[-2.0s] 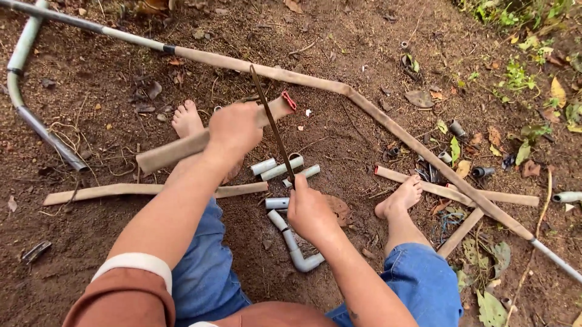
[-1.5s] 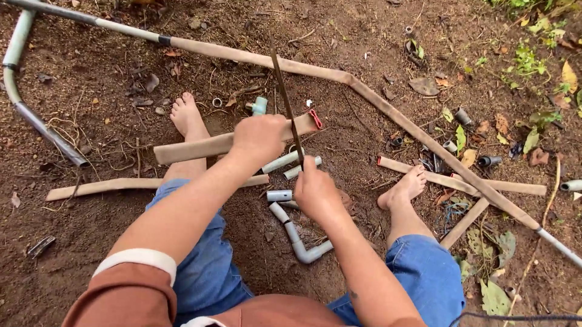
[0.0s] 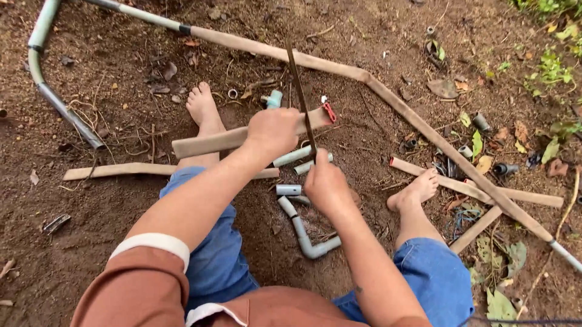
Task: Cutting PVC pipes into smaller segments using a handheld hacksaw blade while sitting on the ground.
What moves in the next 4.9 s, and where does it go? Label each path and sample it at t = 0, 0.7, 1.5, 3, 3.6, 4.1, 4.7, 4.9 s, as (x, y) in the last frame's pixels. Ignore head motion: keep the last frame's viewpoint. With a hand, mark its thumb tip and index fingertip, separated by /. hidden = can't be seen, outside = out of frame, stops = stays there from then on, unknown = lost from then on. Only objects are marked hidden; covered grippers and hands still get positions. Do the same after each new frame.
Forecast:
short flat tan hose with red lining: (249, 135) (233, 130) (258, 142) (262, 136) (241, 126) (237, 134) (235, 127) (225, 122)
long saw blade with black handle: (305, 114) (296, 139) (313, 121) (314, 106) (302, 133) (299, 131) (297, 124) (291, 128)
left hand: (286, 129)/(289, 124) (274, 119)/(276, 118) (294, 137)/(298, 134) (296, 131)/(303, 132) (275, 117)/(278, 115) (275, 118)/(280, 122) (273, 109)/(275, 109) (272, 109)/(274, 107)
right hand: (318, 170)/(316, 160) (313, 183)/(310, 173) (321, 172)/(320, 161) (319, 171)/(320, 162) (309, 186)/(308, 175) (309, 183)/(310, 174) (306, 178)/(306, 171) (305, 181)/(304, 173)

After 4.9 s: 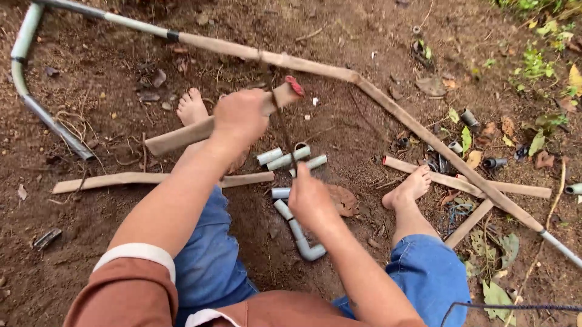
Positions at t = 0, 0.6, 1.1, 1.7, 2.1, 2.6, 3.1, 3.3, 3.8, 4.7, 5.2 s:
short flat tan hose with red lining: (218, 125) (250, 144) (266, 157) (287, 167) (312, 182) (285, 154) (243, 136) (239, 137) (242, 135) (257, 140) (255, 132)
long saw blade with black handle: (284, 129) (378, 116) (353, 125) (339, 133) (342, 135) (408, 128) (308, 124) (300, 120) (303, 131) (311, 120) (305, 118)
left hand: (264, 111)/(266, 109) (285, 147)/(292, 143) (303, 162)/(305, 161) (318, 171)/(322, 168) (332, 179)/(336, 175) (317, 158)/(319, 134) (282, 122)/(283, 111) (283, 113)/(278, 110) (279, 114)/(272, 113) (293, 130)/(293, 131) (288, 124)/(291, 121)
right hand: (299, 181)/(298, 174) (342, 170)/(359, 149) (330, 172)/(338, 151) (335, 179)/(330, 156) (343, 183)/(335, 161) (363, 157)/(378, 139) (318, 189)/(314, 170) (313, 193)/(310, 173) (313, 200)/(311, 180) (313, 177)/(312, 161) (308, 173)/(307, 160)

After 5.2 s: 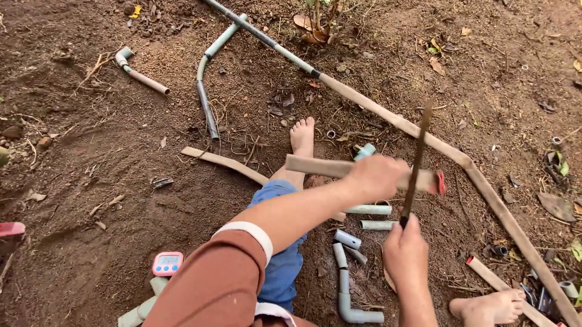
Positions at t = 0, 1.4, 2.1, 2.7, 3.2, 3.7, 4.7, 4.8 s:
short flat tan hose with red lining: (359, 172) (341, 177) (331, 159) (342, 161) (373, 196) (385, 212) (387, 234) (387, 234)
long saw blade with black handle: (414, 177) (400, 192) (385, 189) (460, 192) (488, 194) (473, 193) (500, 204) (498, 203)
left hand: (393, 177)/(397, 175) (382, 183)/(385, 185) (367, 152)/(365, 154) (369, 164)/(373, 170) (396, 210)/(405, 207) (417, 223)/(422, 223) (404, 260)/(390, 263) (406, 261)/(392, 264)
right hand: (397, 227)/(399, 216) (392, 239)/(396, 224) (381, 247)/(386, 231) (427, 246)/(419, 230) (432, 232)/(439, 230) (430, 245)/(430, 226) (427, 251)/(428, 234) (429, 250)/(429, 232)

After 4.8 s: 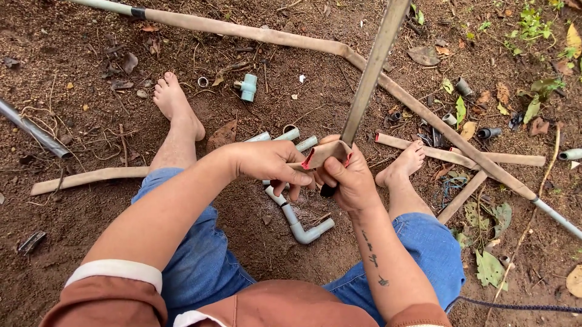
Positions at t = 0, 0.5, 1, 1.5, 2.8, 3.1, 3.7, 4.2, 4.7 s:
short flat tan hose with red lining: (286, 165) (264, 122) (256, 118) (207, 118) (218, 124) (218, 121) (216, 143) (214, 118) (237, 138)
long saw blade with black handle: (366, 86) (372, 99) (330, 94) (314, 101) hidden hidden hidden (284, 137) (301, 115)
left hand: (311, 183)/(301, 191) (284, 131)/(278, 119) (275, 122)/(262, 128) (253, 105)/(246, 103) (257, 120)/(253, 121) (266, 113)/(243, 124) (270, 145)/(255, 143) (249, 112)/(242, 111) (280, 133)/(275, 139)
right hand: (328, 159)/(324, 142) (345, 140)/(343, 133) (321, 162)/(316, 148) (321, 163)/(309, 149) (302, 162)/(287, 151) (295, 163)/(280, 154) (299, 162)/(283, 160) (302, 175)/(287, 163) (313, 166)/(296, 158)

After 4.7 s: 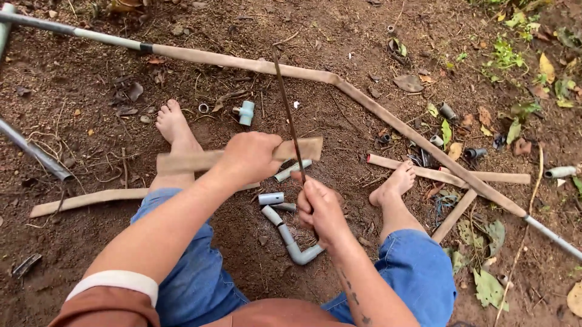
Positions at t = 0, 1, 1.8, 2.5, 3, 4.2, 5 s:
short flat tan hose with red lining: (235, 157) (214, 138) (217, 156) (225, 151) (257, 164) (235, 149) (247, 183)
long saw blade with black handle: (294, 134) (277, 138) (279, 143) (287, 136) (294, 130) (286, 143) (284, 117)
left hand: (275, 151)/(270, 157) (246, 129)/(246, 127) (256, 148)/(256, 151) (263, 148)/(266, 127) (279, 172)/(287, 148) (276, 165)/(279, 167) (283, 184)/(280, 178)
right hand: (306, 182)/(291, 175) (298, 192)/(284, 185) (298, 188)/(283, 181) (327, 193)/(330, 164) (324, 189)/(303, 175) (322, 186)/(297, 173) (311, 176)/(306, 172)

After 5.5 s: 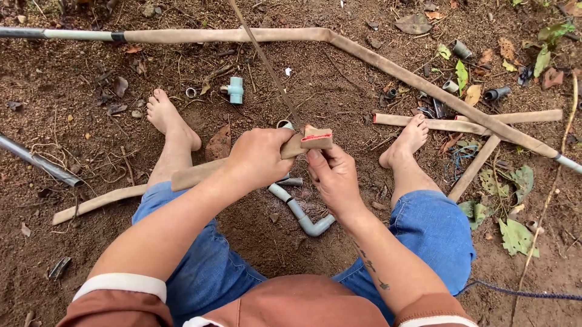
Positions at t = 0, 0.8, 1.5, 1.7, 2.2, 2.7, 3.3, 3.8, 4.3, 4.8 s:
short flat tan hose with red lining: (247, 163) (238, 136) (220, 136) (201, 133) (257, 130) (267, 134) (299, 143) (275, 146) (248, 161) (236, 156)
long saw blade with black handle: (277, 86) (273, 100) (270, 102) (280, 102) (307, 103) (282, 112) (302, 121) (269, 77) (276, 102) (279, 98)
left hand: (286, 155)/(282, 152) (270, 142)/(274, 140) (263, 131)/(262, 134) (259, 125)/(254, 130) (267, 136)/(268, 122) (285, 134)/(285, 122) (291, 171)/(301, 139) (282, 159)/(288, 140) (290, 164)/(286, 155) (280, 156)/(273, 159)
right hand: (311, 149)/(304, 143) (316, 159)/(301, 139) (305, 152)/(297, 133) (311, 149)/(302, 133) (319, 167)/(316, 143) (313, 165)/(290, 154) (326, 147)/(301, 162) (306, 156)/(295, 133) (306, 159)/(298, 142) (313, 160)/(302, 143)

